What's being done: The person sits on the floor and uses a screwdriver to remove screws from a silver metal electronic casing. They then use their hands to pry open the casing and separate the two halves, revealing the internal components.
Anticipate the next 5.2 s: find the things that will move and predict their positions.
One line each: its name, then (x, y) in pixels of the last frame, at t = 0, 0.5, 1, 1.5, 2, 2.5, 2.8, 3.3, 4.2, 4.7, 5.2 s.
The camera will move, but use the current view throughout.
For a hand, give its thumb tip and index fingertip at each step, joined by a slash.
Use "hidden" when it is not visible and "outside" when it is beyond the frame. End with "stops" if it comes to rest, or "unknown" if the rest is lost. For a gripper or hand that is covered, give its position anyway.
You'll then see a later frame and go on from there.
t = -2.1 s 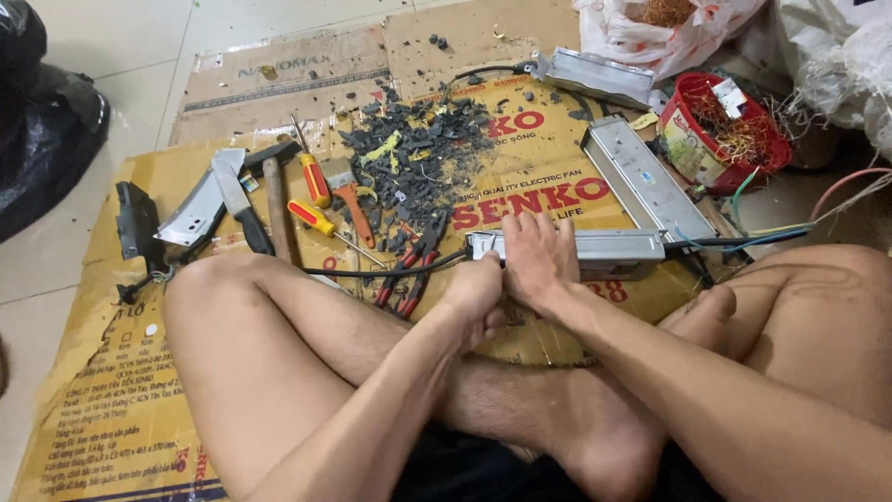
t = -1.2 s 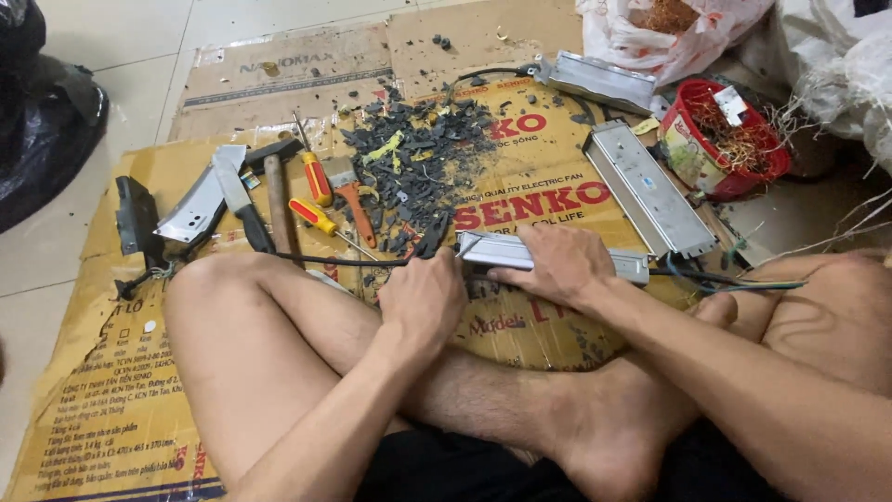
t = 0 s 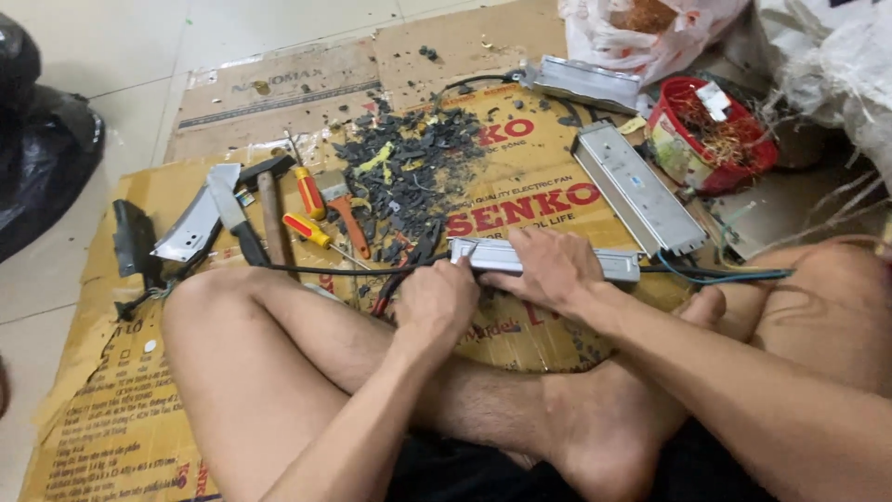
metal-shaft screwdriver: (466, 258) (470, 257) (475, 257) (481, 260) (488, 257) (490, 260) (496, 262) (499, 254) (489, 272) stops
left hand: (466, 264)/(451, 296) (472, 261)/(455, 292) (476, 258)/(458, 290) (480, 264)/(468, 296) (486, 263)/(473, 293) (490, 262)/(472, 297) (488, 263)/(511, 294) (489, 254)/(500, 282) (492, 290)/(486, 294) (494, 294)/(492, 295) (484, 287)/(472, 310)
right hand: (483, 275)/(521, 250) (484, 274)/(521, 249) (488, 276)/(523, 248) (492, 278)/(521, 252) (494, 277)/(523, 250) (495, 279)/(526, 254) (495, 282)/(525, 250) (503, 273)/(524, 242) (503, 251)/(524, 265) (506, 237)/(524, 266) (514, 277)/(543, 265)

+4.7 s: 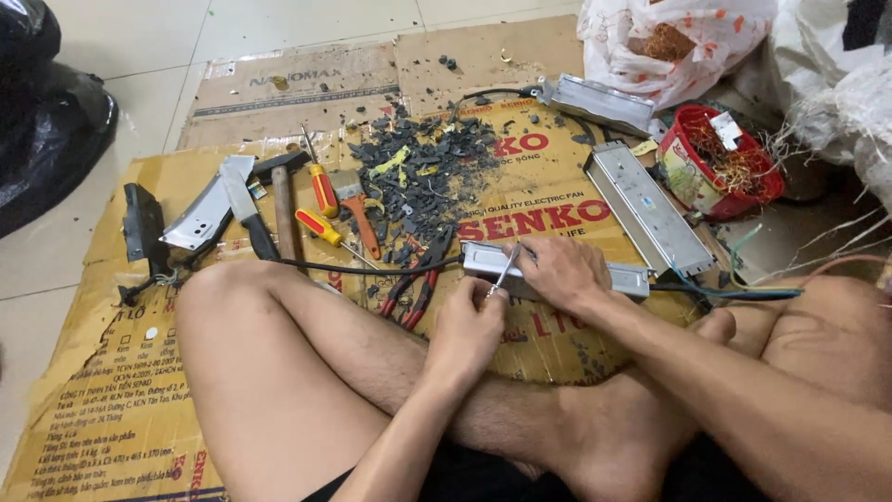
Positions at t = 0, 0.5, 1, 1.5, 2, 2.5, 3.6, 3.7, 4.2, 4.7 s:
metal-shaft screwdriver: (502, 276) (495, 277) (503, 268) (503, 265) (514, 261) (520, 265) (530, 246) (530, 244) (521, 273) (528, 287)
left hand: (501, 298)/(498, 299) (491, 291)/(476, 313) (492, 277)/(496, 307) (499, 276)/(497, 302) (507, 261)/(525, 288) (513, 265)/(530, 291) (525, 247)/(527, 264) (526, 242)/(529, 257) (520, 278)/(526, 311) (541, 312)/(526, 304)
right hand: (513, 243)/(529, 272) (519, 282)/(546, 273) (519, 281)/(542, 264) (512, 277)/(535, 264) (520, 276)/(545, 266) (524, 280)/(542, 266) (532, 259)/(535, 246) (542, 253)/(536, 243) (521, 279)/(524, 252) (531, 283)/(531, 253)

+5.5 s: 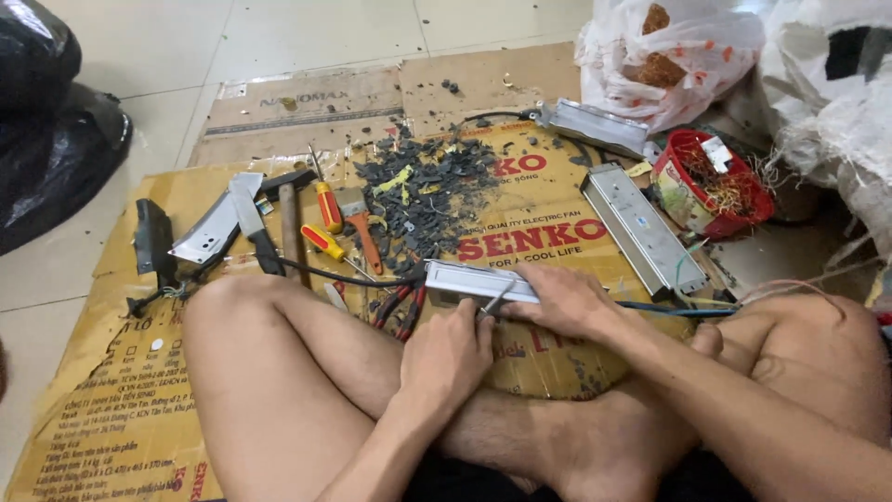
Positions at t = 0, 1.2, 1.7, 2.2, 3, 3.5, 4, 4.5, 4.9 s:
metal-shaft screwdriver: (492, 304) (490, 286) (495, 282) (498, 282) (493, 291) (496, 289) (507, 290) (504, 288) (509, 293)
left hand: (487, 323)/(470, 330) (492, 301)/(487, 329) (492, 289)/(483, 317) (492, 285)/(493, 315) (495, 299)/(481, 329) (500, 298)/(482, 327) (506, 299)/(494, 326) (505, 300)/(491, 329) (514, 300)/(520, 328)
right hand: (509, 309)/(519, 285) (507, 308)/(535, 281) stops

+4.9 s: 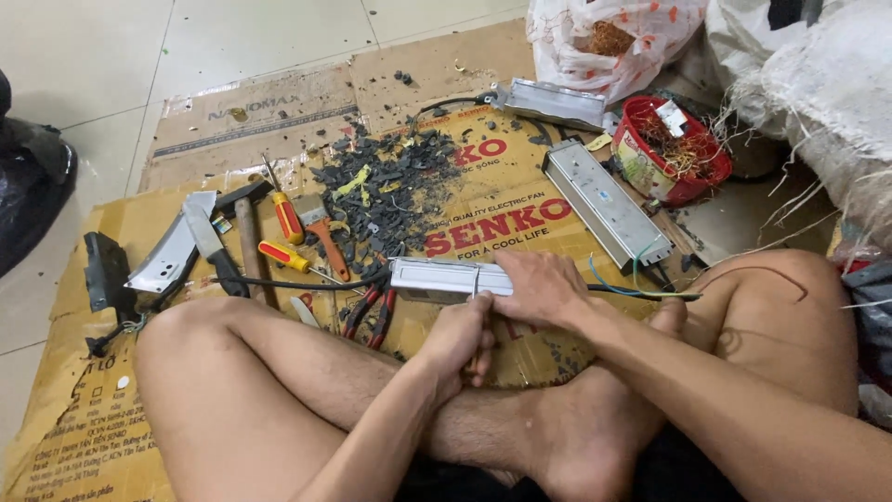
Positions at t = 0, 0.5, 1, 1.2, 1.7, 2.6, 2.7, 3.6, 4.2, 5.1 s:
left hand: (481, 295)/(491, 323) (473, 306)/(484, 326) (477, 315)/(491, 324) (485, 322)/(486, 327) (461, 316)/(450, 329) (470, 292)/(482, 320) (471, 289)/(479, 321) (494, 304)/(480, 335) (493, 292)/(508, 321) (491, 304)/(476, 332)
right hand: (492, 294)/(501, 276) (485, 276)/(503, 289) (553, 312)/(561, 274) (515, 316)/(528, 283) (502, 310)/(517, 278) (501, 298)/(513, 269) (502, 299)/(514, 270) (505, 304)/(517, 274) (508, 303)/(505, 267) (497, 307)/(505, 272)

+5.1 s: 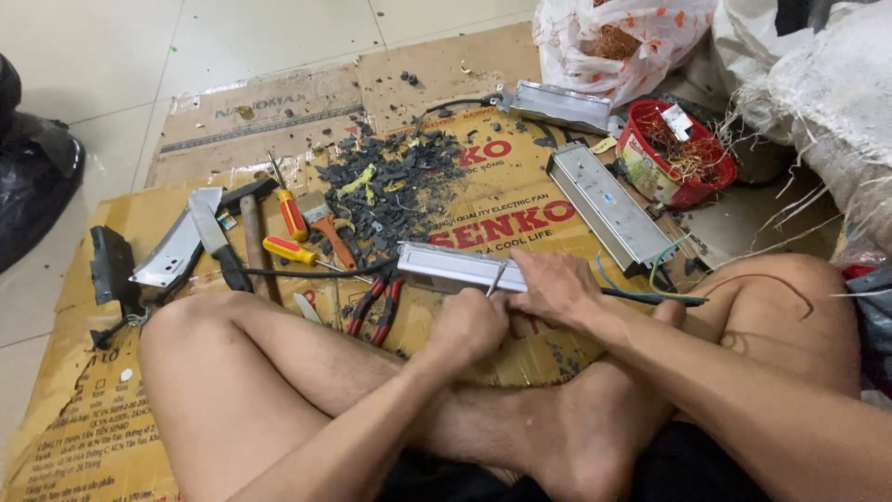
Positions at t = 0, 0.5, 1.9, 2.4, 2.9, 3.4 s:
metal-shaft screwdriver: (493, 286) (503, 287) (511, 299) stops
left hand: (501, 297)/(485, 325) (519, 299)/(505, 330) (518, 323)/(512, 328) stops
right hand: (507, 301)/(515, 266) (515, 296)/(524, 271) (528, 275)/(537, 281) (528, 273)/(537, 286) (527, 276)/(535, 286) (534, 269)/(543, 281)

